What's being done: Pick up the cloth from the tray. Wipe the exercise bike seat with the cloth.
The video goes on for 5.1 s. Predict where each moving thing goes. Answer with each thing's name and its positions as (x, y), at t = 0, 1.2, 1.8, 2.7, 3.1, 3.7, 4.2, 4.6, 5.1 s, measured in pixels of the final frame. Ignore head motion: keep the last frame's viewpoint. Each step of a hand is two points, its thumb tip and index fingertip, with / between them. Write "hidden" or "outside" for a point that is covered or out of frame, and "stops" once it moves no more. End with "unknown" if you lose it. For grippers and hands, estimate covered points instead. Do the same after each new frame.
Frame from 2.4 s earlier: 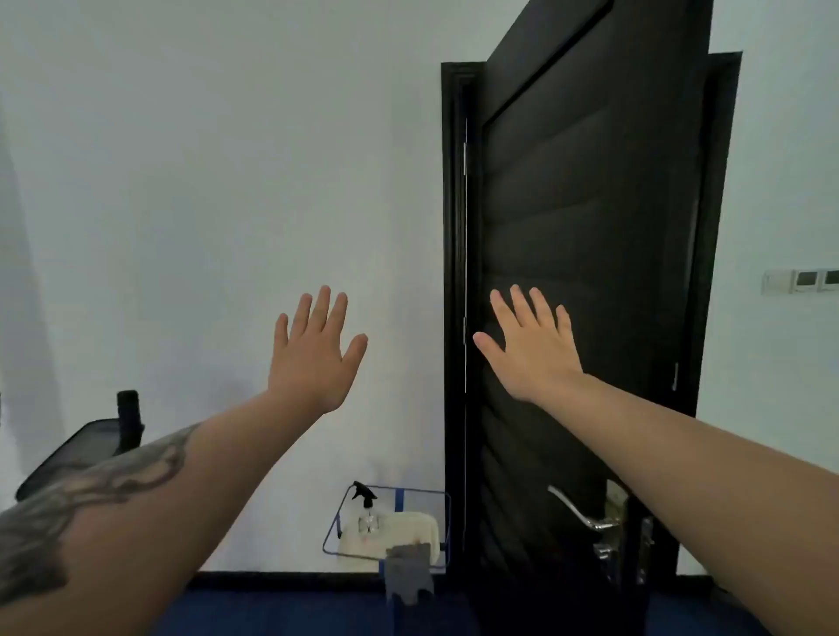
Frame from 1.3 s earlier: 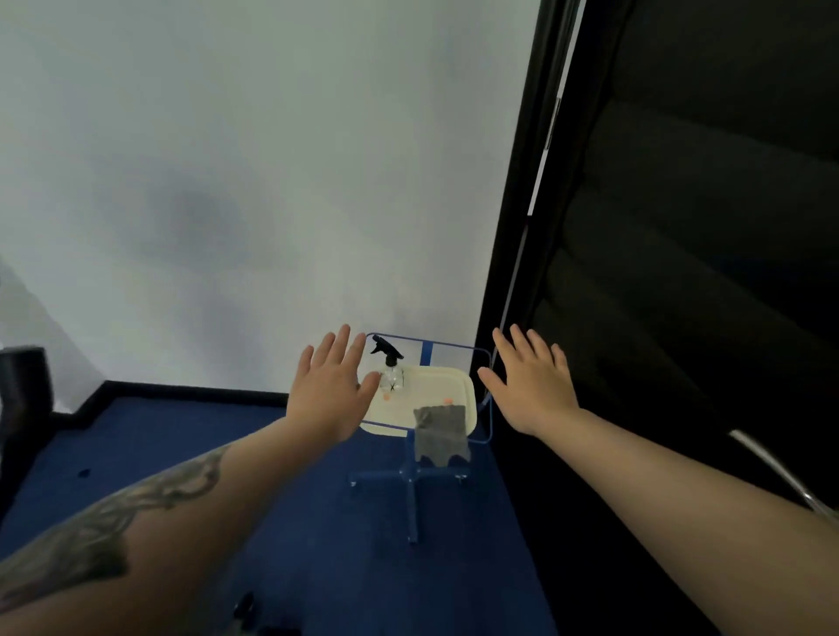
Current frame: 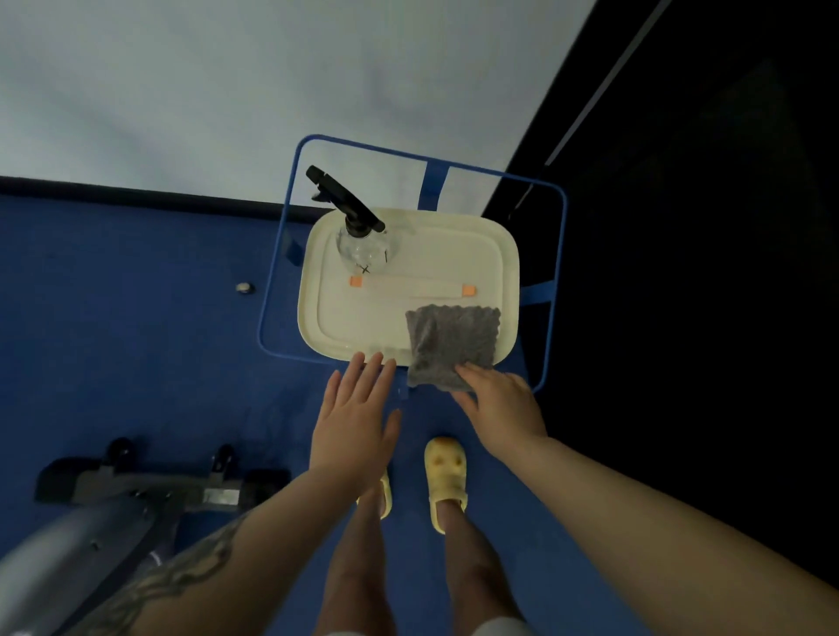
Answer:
left hand: (399, 404)/(388, 353) outside unknown

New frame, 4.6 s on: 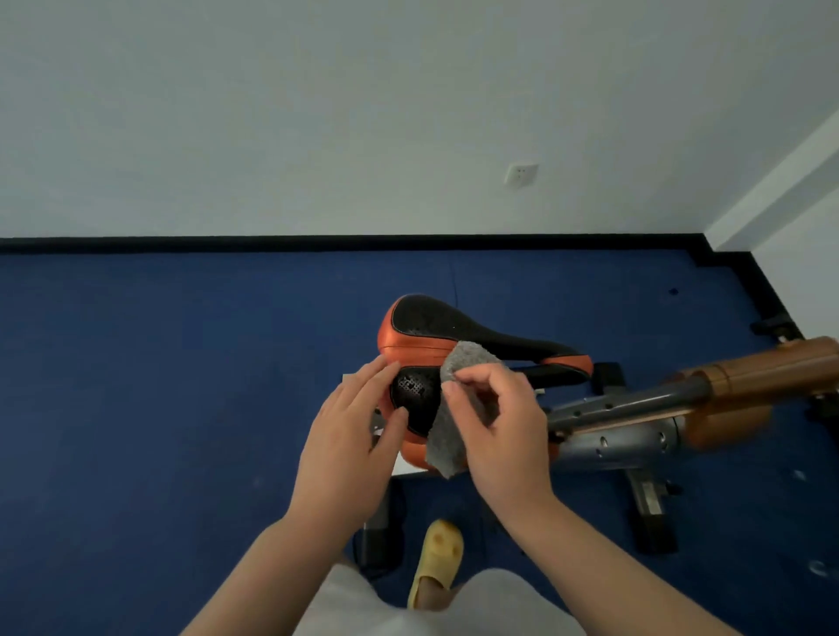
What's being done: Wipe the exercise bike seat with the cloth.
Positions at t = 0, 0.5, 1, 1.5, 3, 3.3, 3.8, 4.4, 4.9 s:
gray cleaning cloth: (459, 400) (484, 383) (468, 376) (466, 378) (499, 368) (482, 377) (459, 375) (453, 370) (552, 357)
left hand: (405, 408)/(401, 356) (396, 403)/(404, 361) (394, 396)/(405, 359) (386, 405)/(393, 364) (446, 391)/(460, 360) (424, 391)/(435, 356) (369, 389)/(391, 364) (390, 375)/(413, 352) (412, 385)/(436, 366)
right hand: (447, 381)/(450, 379) (459, 412)/(468, 373) (437, 407)/(434, 368) (437, 416)/(440, 373) (466, 402)/(466, 360) (447, 421)/(457, 375) (429, 403)/(435, 361) (417, 405)/(416, 363) (519, 395)/(527, 358)

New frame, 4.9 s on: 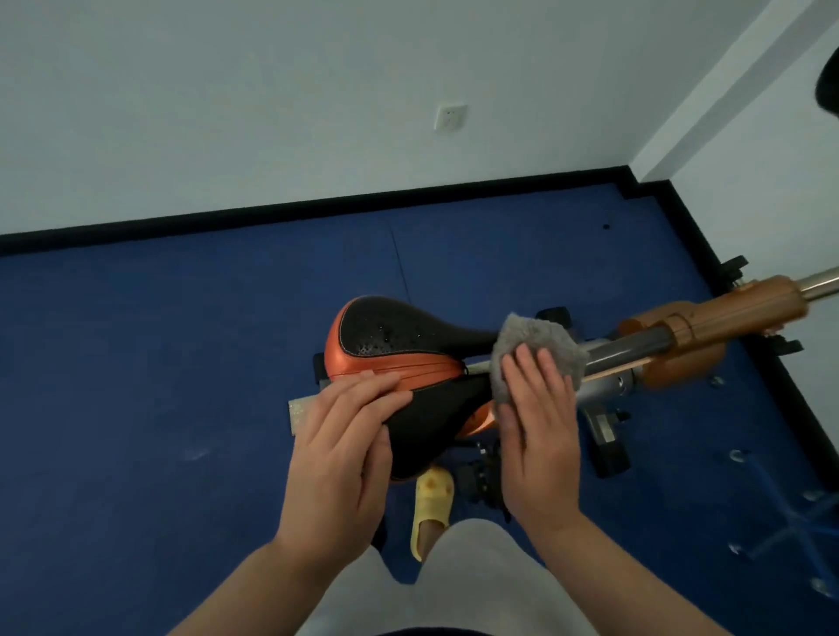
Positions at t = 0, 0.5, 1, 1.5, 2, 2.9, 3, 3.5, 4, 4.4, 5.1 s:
gray cleaning cloth: (535, 351) (540, 333) (476, 329) (451, 332) (402, 307) (393, 320) (377, 321) (331, 309) (360, 300) (429, 321) (444, 324)
left hand: (380, 422)/(406, 391) (418, 399)/(432, 381) (408, 395)/(411, 380) (400, 381)/(398, 367) (397, 384)/(364, 362) (396, 406)/(357, 372) (397, 406)/(357, 372) (397, 402)/(337, 345) (401, 408)/(334, 343) (387, 403)/(363, 340) (378, 397)/(359, 331)
right hand: (504, 401)/(507, 355) (500, 363)/(481, 324) (469, 348)/(442, 319) (451, 342)/(437, 303) (419, 319)/(389, 276) (402, 357)/(377, 323) (391, 360)/(354, 309) (349, 326)/(315, 295) (376, 318)/(356, 280) (407, 361)/(391, 307) (437, 350)/(430, 298)

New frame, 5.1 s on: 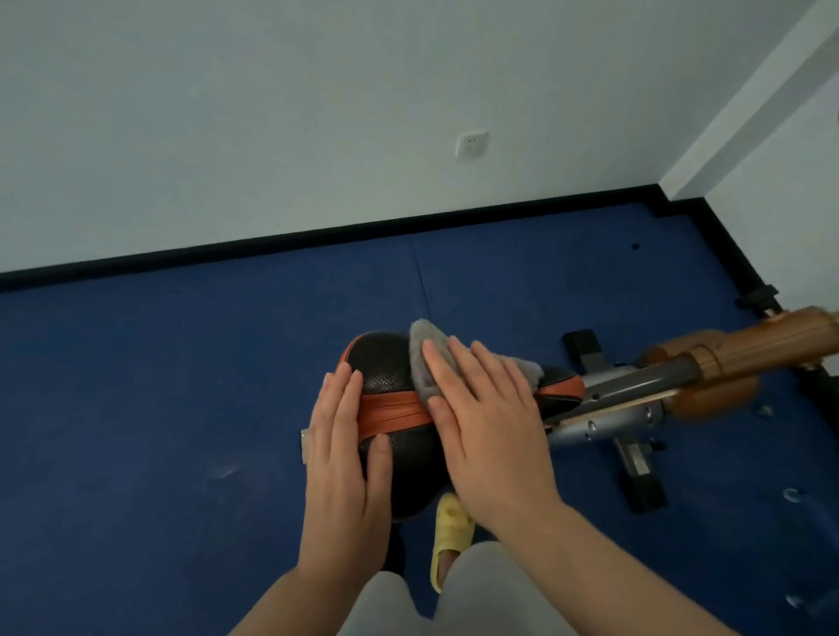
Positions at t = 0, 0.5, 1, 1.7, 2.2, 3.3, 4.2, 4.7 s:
gray cleaning cloth: (446, 362) (403, 350) (379, 333) (431, 351) (345, 347) (335, 365) (323, 380) (351, 348)
left hand: (378, 435)/(362, 369) (373, 427)/(353, 364) (381, 410)/(360, 358) (374, 409)/(359, 357) (359, 415)/(351, 377) (354, 419)/(366, 396) (366, 418)/(381, 397) (377, 414)/(388, 391)
right hand: (438, 388)/(432, 335) (384, 393)/(364, 343) (395, 333)/(370, 317) (414, 332)/(382, 316) (338, 320)/(325, 368) (335, 345)/(321, 372) (336, 374)/(316, 394) (361, 345)/(331, 350)

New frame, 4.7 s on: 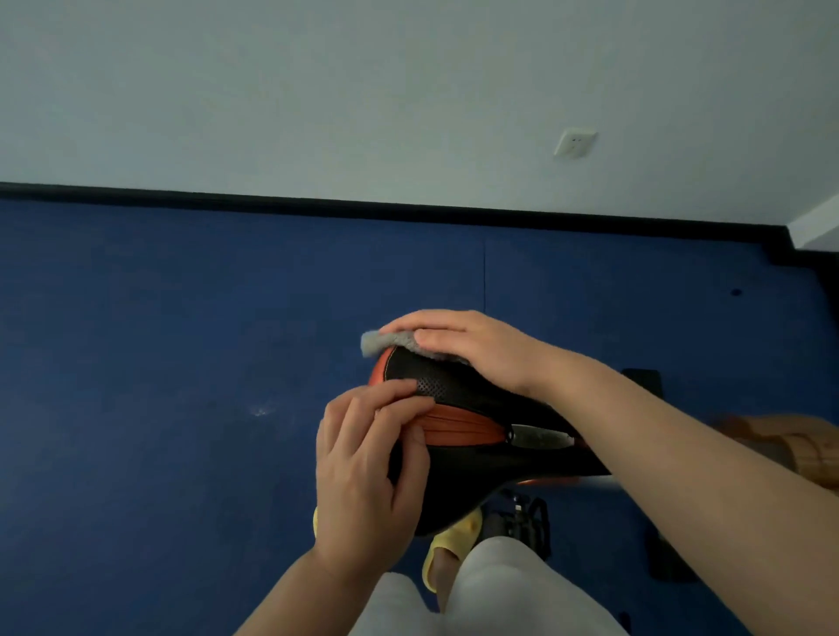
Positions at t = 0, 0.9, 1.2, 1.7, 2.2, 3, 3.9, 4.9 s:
gray cleaning cloth: (399, 342) (524, 386) (529, 384) (563, 403) (603, 393) (549, 480) (492, 525) (543, 475)
left hand: (410, 421)/(426, 398) (452, 409)/(470, 365) (482, 420)/(500, 380) (514, 409)/(521, 390) (506, 404)/(529, 392) (490, 424)/(536, 414) (489, 417)/(536, 416) (490, 412)/(550, 420)
right hand: (410, 342)/(378, 339) (546, 383)/(513, 379) (546, 392)/(519, 373) (585, 396)/(550, 399) (631, 403)/(603, 381) (592, 481)/(592, 442) (477, 499)/(465, 511) (570, 469)/(620, 486)

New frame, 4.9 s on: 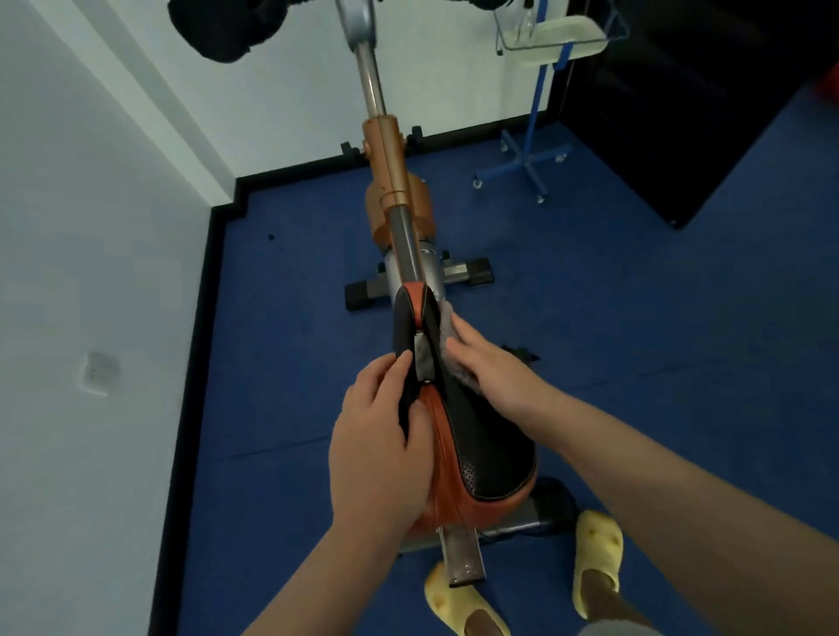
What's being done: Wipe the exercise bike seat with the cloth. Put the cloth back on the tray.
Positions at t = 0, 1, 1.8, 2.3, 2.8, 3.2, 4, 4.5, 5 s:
gray cleaning cloth: (454, 349) (481, 386) (526, 488) (516, 501) (510, 502) (530, 480) (525, 609) outside outside
left hand: (415, 398)/(411, 347) (410, 404)/(431, 364) (431, 423)/(473, 398) (422, 421)/(467, 400) (422, 420)/(468, 400) (421, 420)/(466, 401) (447, 477)/(481, 435) outside/(838, 605) outside
right hand: (443, 329)/(445, 296) (489, 397)/(472, 357) (500, 489)/(569, 470) (462, 486)/(542, 502) (463, 501)/(541, 507) (504, 486)/(558, 465) (534, 592)/(556, 549) outside outside

